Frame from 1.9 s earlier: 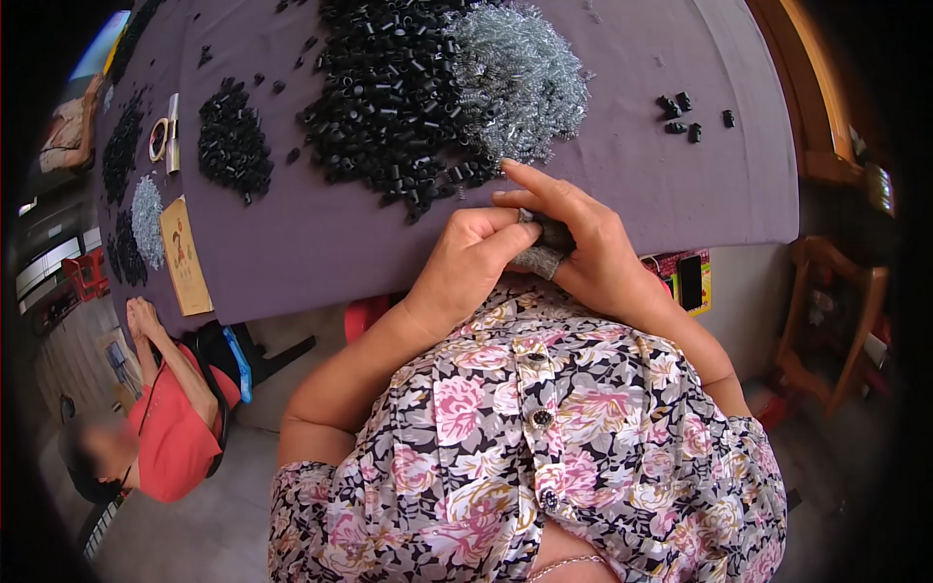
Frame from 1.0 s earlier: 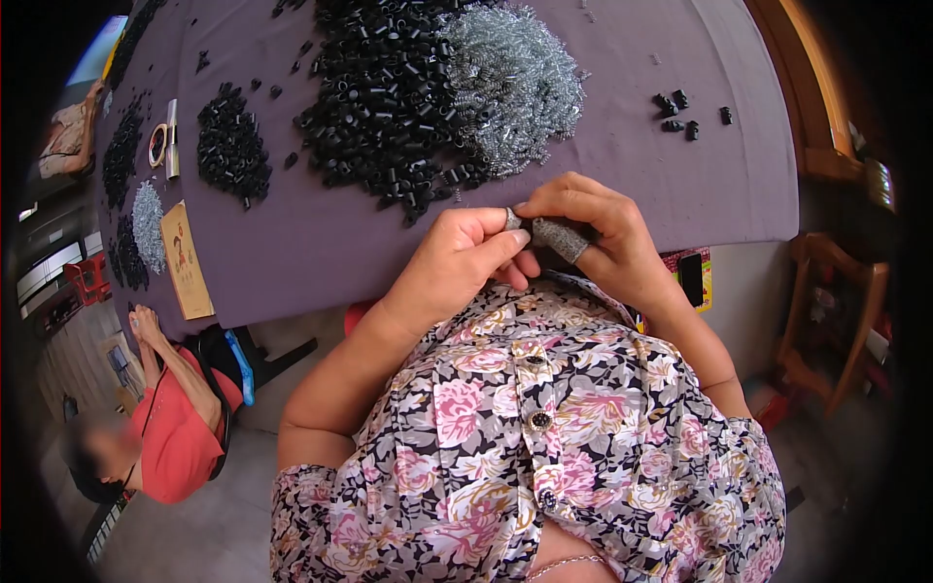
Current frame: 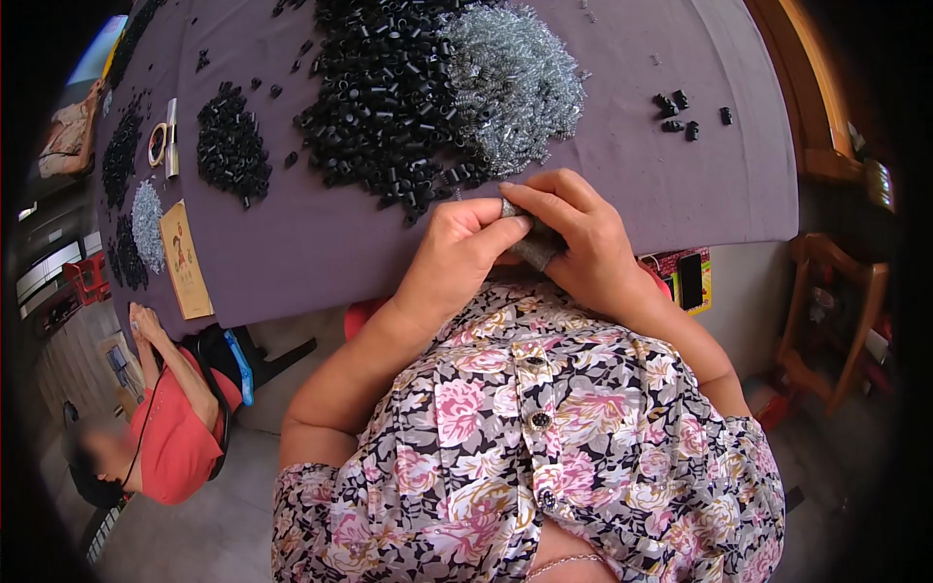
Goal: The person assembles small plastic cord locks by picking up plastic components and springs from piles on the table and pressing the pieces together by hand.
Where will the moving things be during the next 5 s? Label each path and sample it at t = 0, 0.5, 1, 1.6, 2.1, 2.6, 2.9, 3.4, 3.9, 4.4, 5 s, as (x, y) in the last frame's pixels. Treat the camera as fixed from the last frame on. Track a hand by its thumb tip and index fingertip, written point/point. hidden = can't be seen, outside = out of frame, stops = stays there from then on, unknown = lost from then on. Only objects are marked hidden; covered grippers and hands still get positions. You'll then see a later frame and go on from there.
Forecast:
left hand: (516, 219)/(539, 225) (528, 226)/(542, 237) (527, 226)/(543, 236) (530, 249)/(530, 258) (533, 254)/(533, 261) (527, 248)/(533, 241) (528, 250)/(534, 242) (527, 248)/(531, 236) (531, 229)/(531, 223) (526, 218)/(539, 208) (514, 218)/(538, 211)
right hand: (542, 238)/(512, 193) (541, 243)/(509, 196) (537, 245)/(507, 196) (559, 238)/(532, 214) (543, 241)/(541, 223) (551, 242)/(541, 225) (555, 242)/(544, 222) (544, 247)/(544, 232) (566, 232)/(541, 205) (562, 237)/(532, 204) (540, 234)/(511, 190)

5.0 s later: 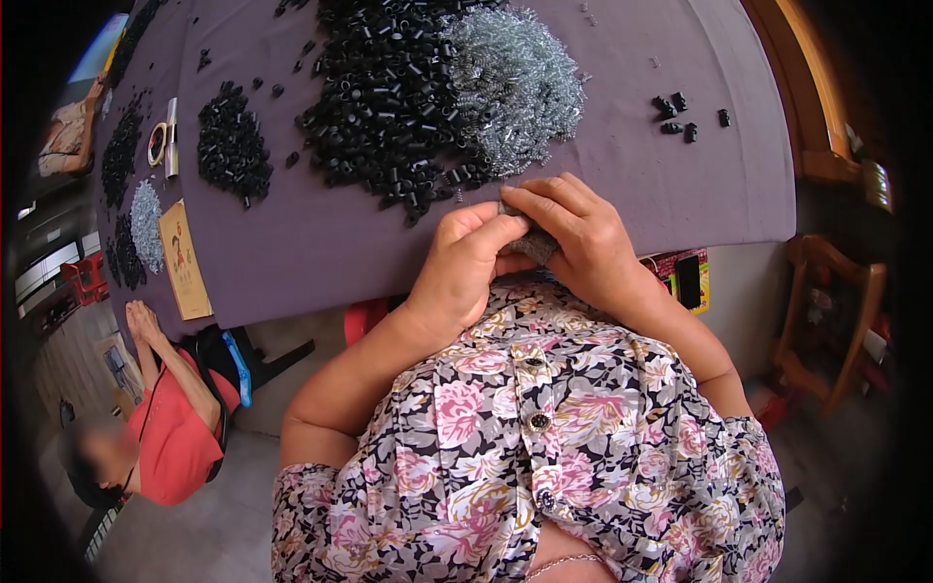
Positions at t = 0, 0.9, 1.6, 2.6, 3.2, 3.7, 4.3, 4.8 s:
left hand: (514, 218)/(538, 212) (521, 216)/(543, 219) (530, 221)/(551, 232) (531, 225)/(555, 238) (539, 228)/(560, 246) (534, 235)/(544, 251) (539, 237)/(545, 256) (535, 233)/(542, 239)
right hand: (541, 235)/(512, 190) (551, 237)/(515, 194) (551, 243)/(522, 197) (554, 250)/(527, 202) (552, 251)/(528, 201) (557, 251)/(529, 206) (568, 251)/(530, 205) (567, 234)/(553, 218)

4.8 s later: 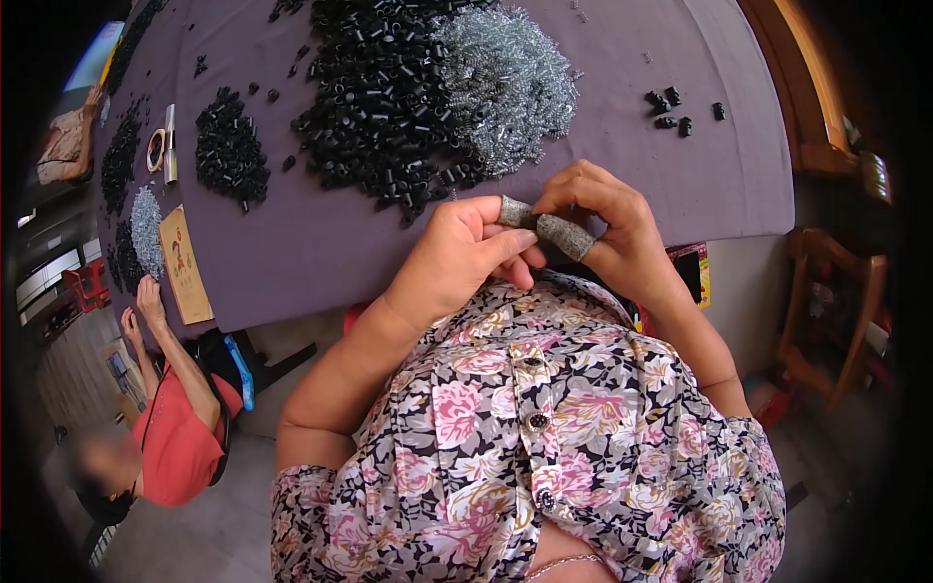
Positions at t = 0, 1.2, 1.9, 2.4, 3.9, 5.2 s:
black plastic cord lock: (532, 223) (537, 236) (532, 201) (546, 210) (644, 120) (644, 120)
left hand: (529, 231)/(537, 236) (527, 240)/(538, 230) (524, 210)/(538, 200) (535, 211)/(550, 202) (426, 236)/(413, 222) (430, 245)/(422, 223)
right hand: (561, 231)/(546, 214) (555, 242)/(555, 219) (554, 221)/(540, 196) (536, 223)/(541, 199) (565, 184)/(546, 160) (526, 243)/(516, 224)

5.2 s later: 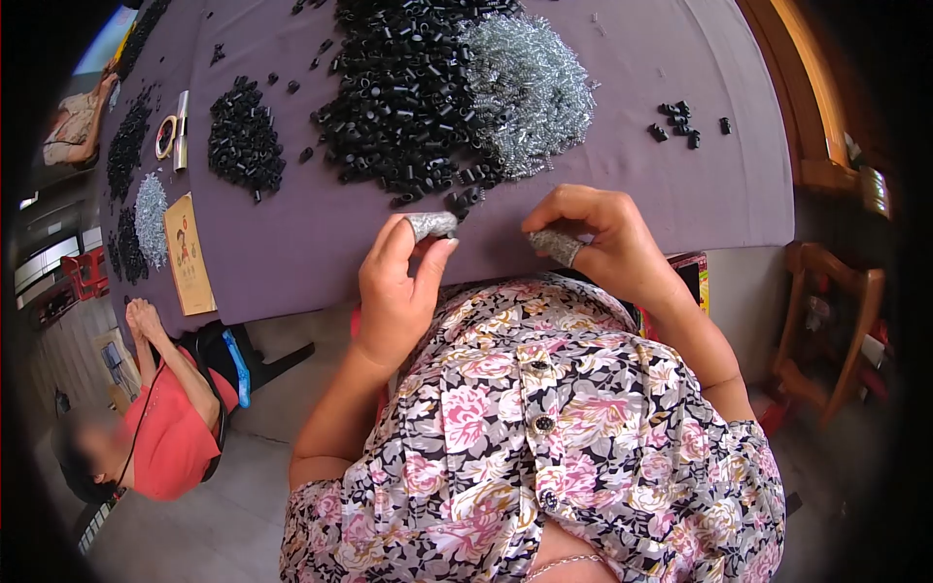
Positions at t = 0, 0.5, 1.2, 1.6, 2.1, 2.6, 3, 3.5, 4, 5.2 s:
black plastic cord lock barrel: (449, 235) (489, 220) (507, 237) (502, 244) (497, 253) (468, 253) (437, 246) (457, 238) (459, 242) (466, 234)
bunch of black plastic parts: (465, 201) (465, 201) (465, 201) (465, 201) (465, 201) (465, 201) (466, 186) (473, 175) (477, 185) (477, 201)
left hand: (448, 243)/(440, 220) (486, 216)/(495, 204) (502, 238)/(509, 221) (502, 249)/(508, 242) (493, 255)/(504, 246) (464, 258)/(471, 245) (435, 250)/(439, 236) (455, 245)/(457, 231) (456, 248)/(461, 234) (465, 240)/(467, 226)
right hand: (542, 244)/(534, 225) (529, 245)/(526, 225) (539, 251)/(521, 226) (534, 265)/(510, 247) (531, 258)/(504, 235) (522, 249)/(492, 225) (489, 232)/(472, 215) (495, 188)/(472, 171) (527, 175)/(495, 156) (503, 175)/(486, 162)

